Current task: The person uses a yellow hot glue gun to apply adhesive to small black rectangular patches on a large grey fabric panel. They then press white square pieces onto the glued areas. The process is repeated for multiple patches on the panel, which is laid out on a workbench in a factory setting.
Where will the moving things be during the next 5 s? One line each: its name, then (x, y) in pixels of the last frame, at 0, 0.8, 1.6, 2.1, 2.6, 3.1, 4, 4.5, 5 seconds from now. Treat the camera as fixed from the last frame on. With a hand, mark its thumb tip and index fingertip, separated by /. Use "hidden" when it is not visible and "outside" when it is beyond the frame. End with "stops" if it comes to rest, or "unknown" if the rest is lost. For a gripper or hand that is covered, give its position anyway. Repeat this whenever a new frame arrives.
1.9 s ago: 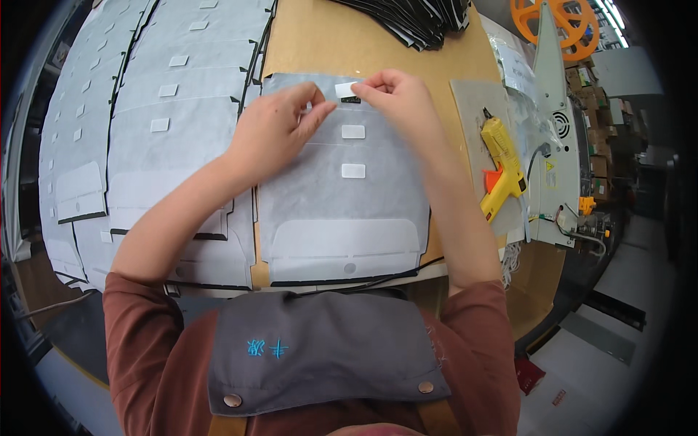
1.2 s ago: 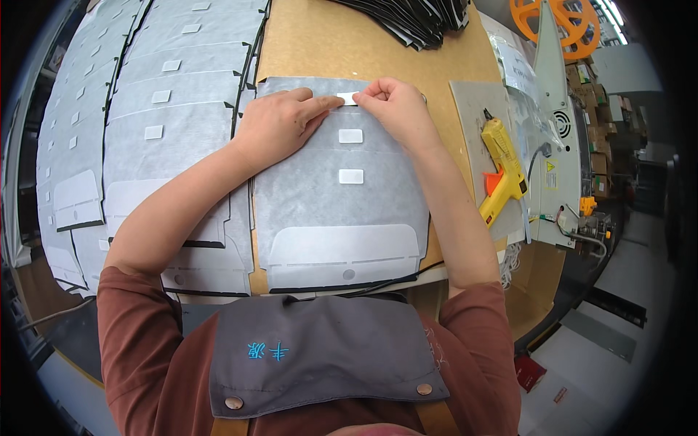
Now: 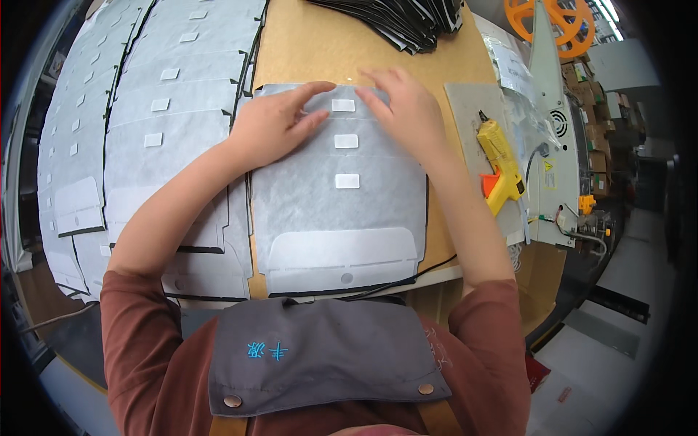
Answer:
small white rectangular piece: (342, 105) hidden (351, 108) (342, 108) (165, 105) (81, 168) (70, 181) stops
set of grey fabric panels with white tabs: (339, 191) (339, 191) (344, 183) (340, 183) (162, 204) (91, 236) (83, 243) stops
left hand: (314, 109)/(326, 93) (228, 195)/(254, 204) (234, 197)/(236, 174) (275, 203)/(263, 206) (107, 215)/(113, 220) (62, 238)/(64, 240) (85, 244)/(80, 232) (186, 322)/(183, 321) (203, 333)/(198, 309)
right hand: (358, 94)/(364, 73) (281, 110)/(278, 75) (357, 107)/(365, 94) (402, 112)/(401, 101) (265, 115)/(264, 71) (111, 168)/(107, 136) (290, 226)/(285, 214) (331, 295)/(327, 287) (359, 308)/(350, 305)

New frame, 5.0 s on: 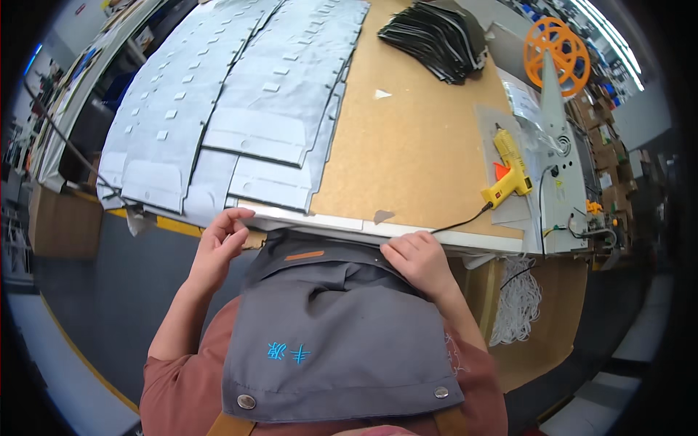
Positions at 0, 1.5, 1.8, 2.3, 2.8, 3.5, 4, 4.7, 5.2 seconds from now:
grey fabric panel with black patch: hidden outside (392, 25) (357, 138) (357, 138) (357, 138) (393, 95) (399, 107) (402, 96)
grey fabric panel with black patch: hidden outside outside (378, 73) (404, 41) (388, 125) (390, 124) (390, 131) (404, 121)
left hand: (246, 238)/(252, 216) (304, 150)/(314, 153) (320, 166)/(328, 176) (321, 190)/(327, 200) (281, 137)/(297, 155) (329, 142)/(339, 125) (325, 143)/(331, 130) (370, 96)/(363, 90) (360, 89)/(356, 81)
right hand: (395, 256)/(388, 248) outside (420, 47)/(420, 44) (385, 140)/(383, 136) (477, 50)/(475, 56) (416, 134)/(422, 137) (418, 127)/(429, 116) (433, 143)/(436, 143) (439, 129)/(437, 126)

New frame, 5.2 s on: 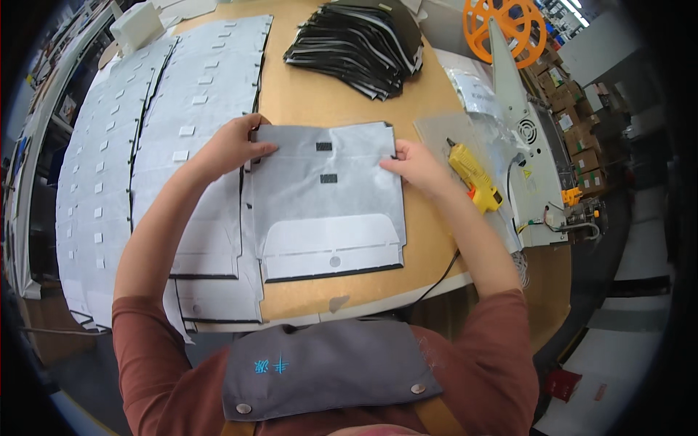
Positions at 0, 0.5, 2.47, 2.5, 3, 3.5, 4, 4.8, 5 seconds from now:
yellow hot glue gun: (474, 177) (474, 177) (474, 177) (474, 177) (474, 177) (474, 177) (472, 183) (571, 200) (592, 210)
grey fabric panel with black patch: (329, 216) (328, 181) stops
grey fabric panel with black patch: hidden outside (320, 266) (321, 261) (331, 242) stops
left hand: (273, 148)/(267, 135) (264, 132)/(260, 115) (262, 243)/(255, 227) (263, 240)/(250, 217) (269, 232)/(270, 215) (261, 230)/(254, 207) (420, 226)/(434, 210) (443, 235)/(447, 220) (443, 296)/(431, 301)
right hand: (380, 163)/(377, 156) (387, 14)/(397, 2) (369, 213)/(371, 204) (372, 208)/(375, 199) (378, 189)/(384, 179) (430, 187)/(446, 183) (452, 209)/(469, 217) (529, 234)/(542, 212) (568, 252)/(571, 207)

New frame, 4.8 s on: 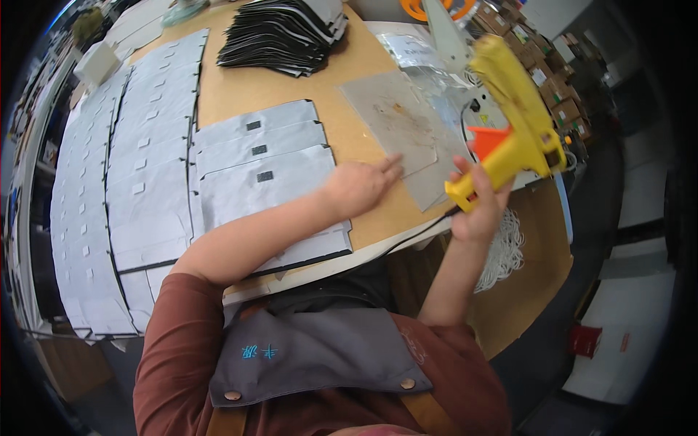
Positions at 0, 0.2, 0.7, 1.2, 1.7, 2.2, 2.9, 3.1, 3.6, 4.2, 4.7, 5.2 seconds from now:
yellow hot glue gun: (519, 118) (544, 119) (624, 65) (357, 175) (342, 186) (341, 189) (343, 186) (340, 186) (350, 182) (355, 187) (342, 184) (344, 188)
left hand: (391, 190)/(394, 175) (388, 248)/(385, 260) (233, 327)/(244, 322) (230, 246)/(234, 224) (231, 243)/(231, 217) stops
right hand: (474, 165)/(491, 142) (523, 171)/(519, 124) (629, 107)/(593, 41) (359, 215)/(346, 173) (340, 222)/(335, 191) (341, 224)/(334, 191) (344, 219)/(338, 191) (341, 218)/(336, 190) (349, 213)/(345, 190) (355, 219)/(351, 194) (343, 215)/(338, 189) (344, 218)/(339, 193)

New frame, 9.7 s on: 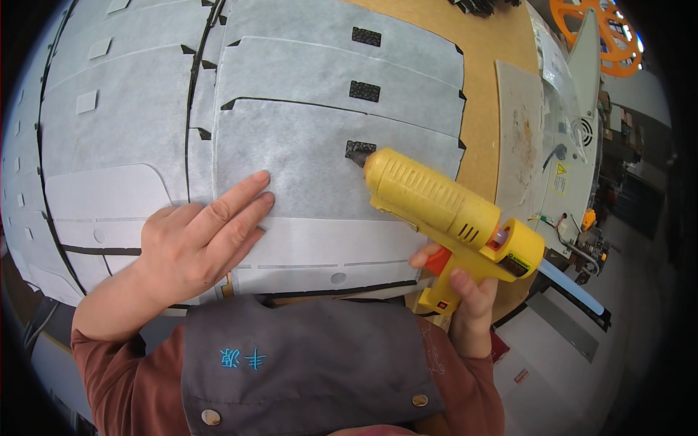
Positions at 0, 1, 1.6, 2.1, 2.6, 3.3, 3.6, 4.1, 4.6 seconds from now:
yellow hot glue gun: (455, 221) (469, 222) (456, 226) (468, 217) (511, 214) (530, 178) (534, 191) stops
small white rectangular piece: hidden hidden hidden hidden hidden (256, 273) (292, 282) (336, 301) (345, 268)
small white rectangular pieces: hidden hidden hidden hidden hidden (232, 273) (264, 278) (306, 292) (308, 276)
left hand: (243, 228)/(261, 198) (241, 227)/(259, 197) (240, 225)/(259, 197) (239, 227)/(257, 198) (239, 220)/(257, 194) (236, 301)/(261, 207) (282, 287)/(301, 237) (317, 293)/(365, 248) (340, 291)/(326, 277)
right hand: (448, 275)/(444, 221) (460, 273)/(456, 223) (450, 277)/(447, 225) (458, 269)/(456, 221) (519, 238)/(490, 211) (536, 193)/(516, 187) (527, 219)/(523, 220) (350, 290)/(358, 288) (359, 279)/(364, 274)

